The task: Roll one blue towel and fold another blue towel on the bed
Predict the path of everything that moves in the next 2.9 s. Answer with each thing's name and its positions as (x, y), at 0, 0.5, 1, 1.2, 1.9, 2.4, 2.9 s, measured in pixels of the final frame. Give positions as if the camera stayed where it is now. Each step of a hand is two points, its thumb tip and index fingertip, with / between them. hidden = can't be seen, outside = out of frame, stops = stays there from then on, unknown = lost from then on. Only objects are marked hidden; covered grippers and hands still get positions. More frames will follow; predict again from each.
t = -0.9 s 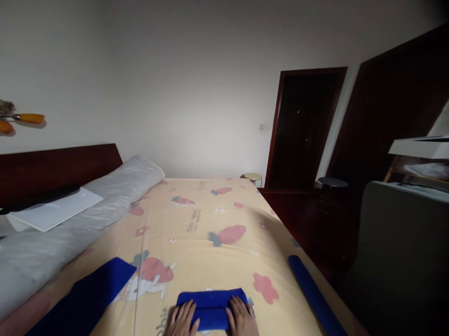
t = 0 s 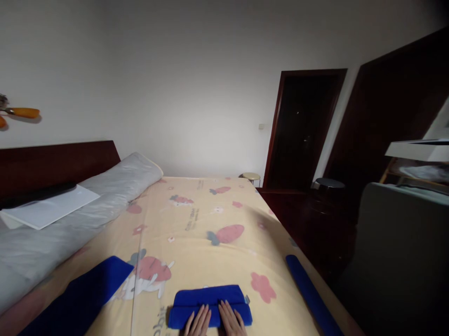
left hand: (204, 329)/(213, 313) (200, 327)/(213, 307) (171, 323)/(185, 305) (175, 322)/(186, 306) (200, 331)/(209, 298) (205, 327)/(210, 291) (203, 324)/(208, 292)
right hand: (226, 324)/(217, 307) (228, 321)/(217, 300) (243, 321)/(235, 302) (243, 321)/(237, 310) (217, 326)/(209, 296) (215, 323)/(209, 291) (218, 326)/(211, 292)

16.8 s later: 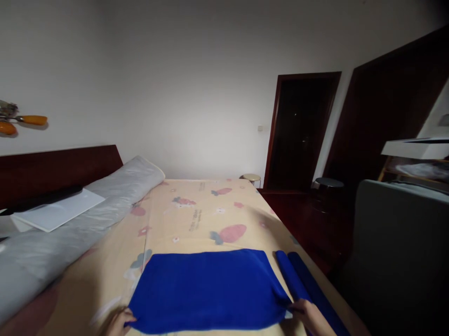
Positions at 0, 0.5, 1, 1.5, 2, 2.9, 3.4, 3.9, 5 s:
blue towel: (208, 289) (211, 309) (207, 312) stops
right hand: (294, 311)/(289, 310) outside outside (209, 319)/(205, 298) (209, 324)/(207, 303) (223, 328)/(216, 300) (279, 335)/(273, 309) (270, 328)/(264, 303) (263, 278)/(267, 266)

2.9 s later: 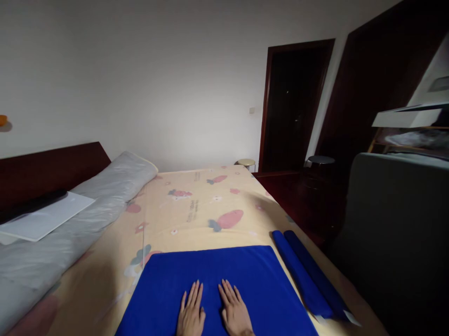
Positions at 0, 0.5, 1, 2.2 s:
right hand: (226, 309)/(218, 285) (279, 308)/(272, 286) (270, 303)/(264, 282) (262, 258)/(266, 247)

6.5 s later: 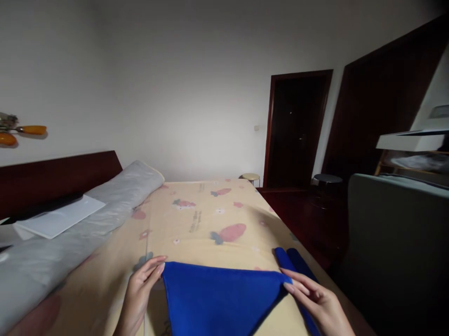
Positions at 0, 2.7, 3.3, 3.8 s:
left hand: (163, 263)/(164, 257) outside (219, 322)/(225, 298) (221, 328)/(225, 306)

